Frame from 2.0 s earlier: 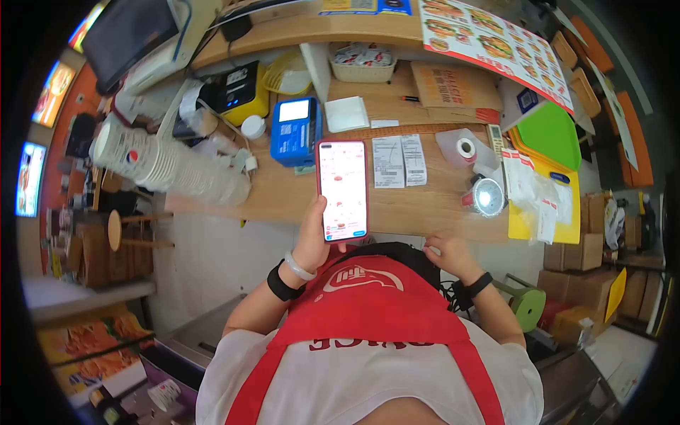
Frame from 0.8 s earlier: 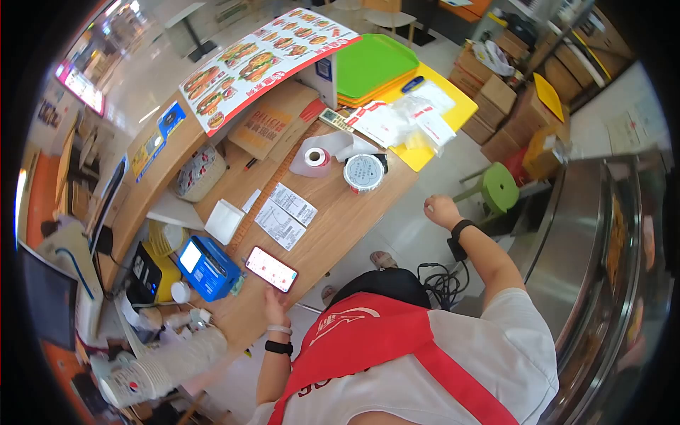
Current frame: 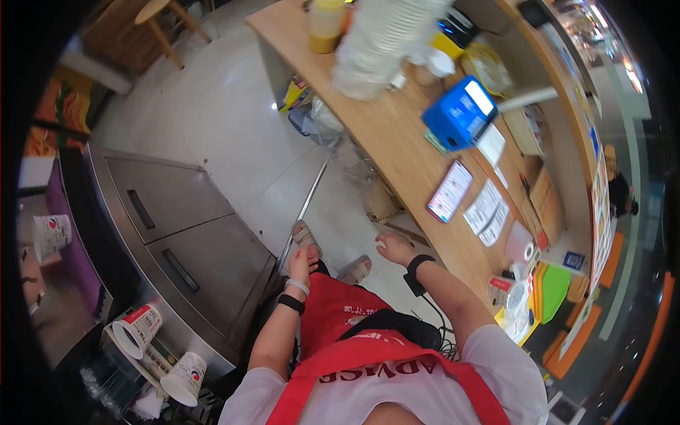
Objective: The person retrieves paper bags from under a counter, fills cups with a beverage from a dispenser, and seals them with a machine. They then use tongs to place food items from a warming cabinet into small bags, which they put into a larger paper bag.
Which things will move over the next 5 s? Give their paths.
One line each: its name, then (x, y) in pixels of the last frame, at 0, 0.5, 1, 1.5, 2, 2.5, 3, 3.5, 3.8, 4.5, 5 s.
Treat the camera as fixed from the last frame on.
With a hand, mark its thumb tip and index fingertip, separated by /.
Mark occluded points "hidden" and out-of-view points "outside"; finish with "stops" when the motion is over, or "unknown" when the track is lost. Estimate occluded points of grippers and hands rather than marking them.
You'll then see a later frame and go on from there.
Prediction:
rubber-banded bundle of white paper bags with red stripe: hidden hidden hidden hidden hidden hidden hidden (396, 183) (394, 183) (395, 191) (362, 203)
brown paper package: (380, 200) (377, 190) (391, 187) (392, 184) (396, 180) (398, 175) (398, 178) (399, 177) (398, 177) stops
left hand: (305, 246)/(309, 245) (303, 257)/(307, 258) (334, 210)/(336, 209) (363, 195)/(365, 187) (390, 183)/(389, 177) (391, 178)/(389, 174) (390, 179)/(387, 175) (391, 178)/(387, 175) (390, 177)/(387, 174) (390, 175)/(386, 172) (353, 192)/(365, 186)
right hand: (377, 249)/(376, 241) (383, 194)/(388, 192) (389, 196)/(390, 188) (399, 190)/(406, 188) (402, 188)/(404, 188) (392, 181)/(397, 178) (398, 184)/(401, 182) (400, 190)/(404, 186) (394, 188)/(405, 182) (392, 201)/(397, 201) (363, 211)/(370, 211)

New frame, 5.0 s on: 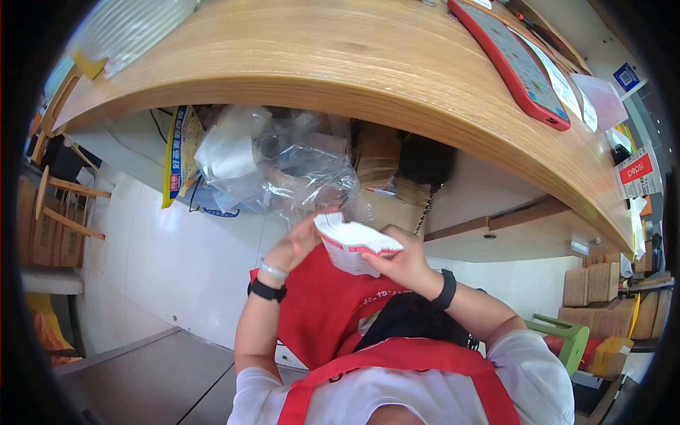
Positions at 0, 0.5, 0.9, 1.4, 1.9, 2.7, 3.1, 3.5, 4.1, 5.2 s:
rubber-banded bundle of white paper bags with red stripe: (354, 244) (348, 289) (323, 303) (314, 309) (316, 315) (319, 324) (319, 320) (322, 310) (315, 305) (233, 279)
stack of white paper bags with red print: hidden hidden hidden hidden hidden hidden hidden (383, 177) (385, 169) (361, 299)
left hand: (322, 240)/(335, 212) (343, 297)/(341, 273) (316, 310)/(311, 286) (307, 316)/(300, 291) (311, 322)/(304, 302) (314, 332)/(307, 313) (313, 328)/(308, 309) (317, 319)/(313, 299) (311, 312)/(304, 291) (234, 300)/(224, 269)
right hand: (366, 255)/(379, 245) (377, 179)/(372, 173) (366, 158)/(362, 147) (380, 152)/(375, 144) (376, 152)/(370, 144) (380, 153)/(374, 145) (381, 155)/(376, 148) (399, 179)/(391, 168) (395, 170)/(405, 157) (404, 303)/(436, 224)

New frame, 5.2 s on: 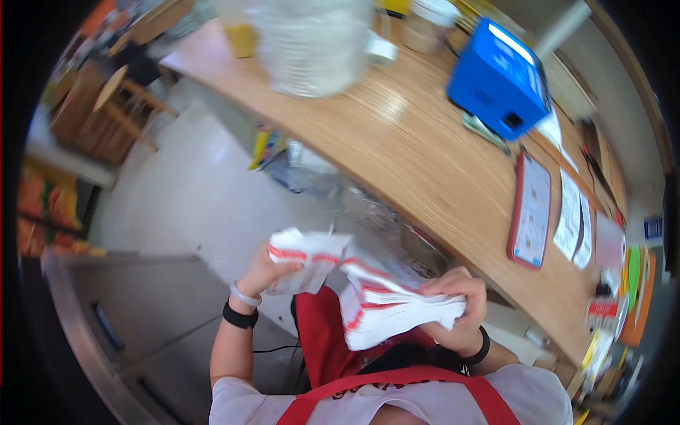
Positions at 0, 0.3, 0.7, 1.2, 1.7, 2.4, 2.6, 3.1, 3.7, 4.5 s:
rubber-banded bundle of white paper bags with red stripe: (308, 260) (219, 264) outside hidden hidden hidden hidden hidden hidden hidden
stack of white paper bags with red print: (398, 308) (366, 360) (452, 184) hidden hidden hidden hidden hidden hidden hidden
left hand: (307, 275)/(304, 251) (160, 298)/(158, 258) unknown
right hand: (412, 317)/(437, 295) (418, 351)/(430, 277) (524, 155)/(478, 144) unknown

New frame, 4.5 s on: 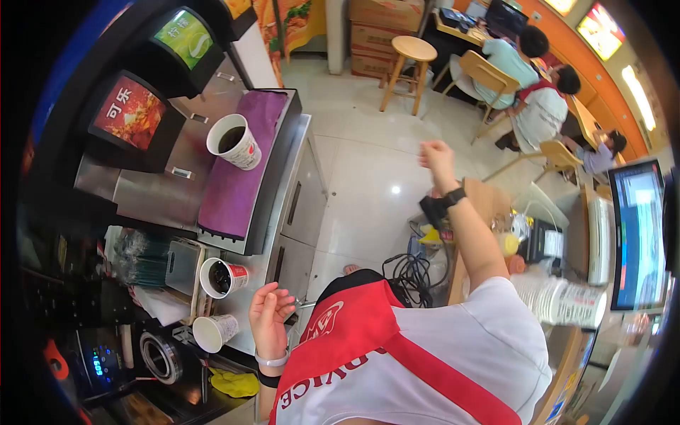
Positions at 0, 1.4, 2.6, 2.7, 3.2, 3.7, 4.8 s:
paper cup of cola: (223, 277) (223, 277) (221, 276) (221, 275) (213, 295) (153, 387) (158, 373)
left hand: (269, 295)/(273, 286) outside (229, 339)/(211, 344) (230, 335)/(211, 339) (218, 369)/(204, 364) (211, 405)/(205, 393) (169, 386)/(157, 384)
right hand: (423, 144)/(423, 149) (297, 389)/(295, 387) (239, 294)/(224, 267) (236, 294)/(221, 269) (233, 318)/(207, 292) (185, 404)/(154, 386) (172, 380)/(139, 347)

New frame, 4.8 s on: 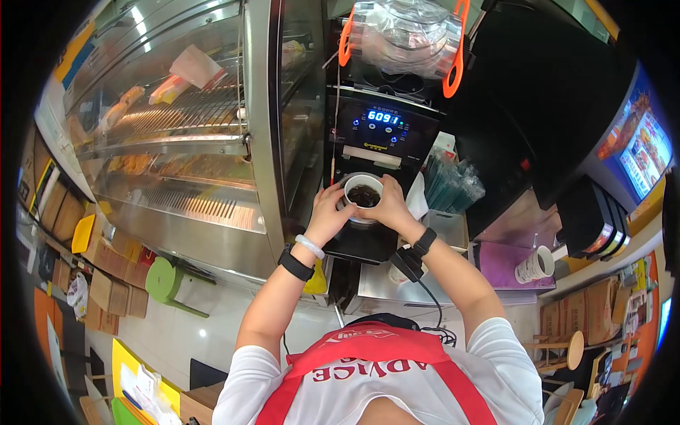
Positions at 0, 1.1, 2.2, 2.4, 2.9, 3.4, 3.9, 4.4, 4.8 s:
black sliding sealer tray with metal ring: (361, 210) (366, 189) (363, 190) (364, 189) (367, 189) (367, 189) (356, 184) (365, 188) (359, 203)
black sealer lever handle: hidden outside (462, 155) (465, 153) outside outside stops
red piercing pin on a string: (333, 170) (333, 170) (333, 170) (333, 170) (333, 170) (333, 170) (346, 181) (391, 190) (385, 187)
left hand: (352, 207)/(343, 187) (361, 179)/(367, 191) (363, 178)/(359, 185) (362, 177)/(359, 185) (362, 177)/(359, 184) (363, 179)/(360, 183) (362, 177)/(361, 179) (361, 181)/(358, 189) (345, 239)/(346, 247)
right hand: (356, 212)/(385, 177) outside (481, 214)/(472, 215) (497, 195)/(487, 198) outside (389, 146)/(385, 139) (352, 186)/(344, 176) (392, 183)/(392, 173) (387, 176)/(390, 171)

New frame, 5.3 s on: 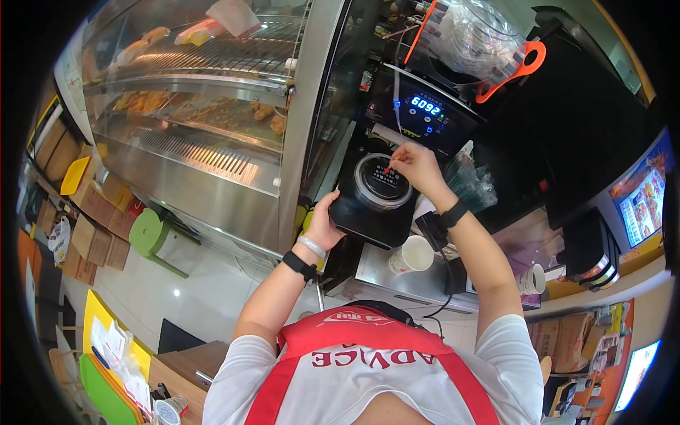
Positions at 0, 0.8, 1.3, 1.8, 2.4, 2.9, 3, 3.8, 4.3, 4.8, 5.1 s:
paper cup of cola: (384, 178) (450, 184) (445, 277) (457, 270) stops
paper cup of cola: (531, 279) (531, 279) (531, 279) (531, 279) (531, 284) (531, 287) (533, 290) (552, 284) (543, 285) (457, 221) (409, 161)
red piercing pin on a string: (389, 168) (375, 151) (375, 151) (375, 151) hidden hidden hidden hidden hidden hidden hidden
left hand: (335, 189)/(352, 194) (338, 185)/(350, 187) (365, 183)/(363, 161) (373, 174)/(369, 158) (333, 225)/(329, 208) (362, 235)/(365, 234) (366, 235)/(370, 236) (375, 237)/(376, 243) (372, 236)/(375, 252) (395, 226)/(399, 204) (392, 191)/(385, 146)
right hand: (390, 164)/(393, 157) (451, 205)/(476, 161) (443, 288)/(463, 260) (440, 286)/(452, 270) (522, 284)/(540, 291) (522, 285)/(538, 287) (524, 290)/(540, 290) (545, 282)/(562, 277) (536, 294)/(551, 282) (444, 245)/(459, 210) (389, 180)/(420, 151)

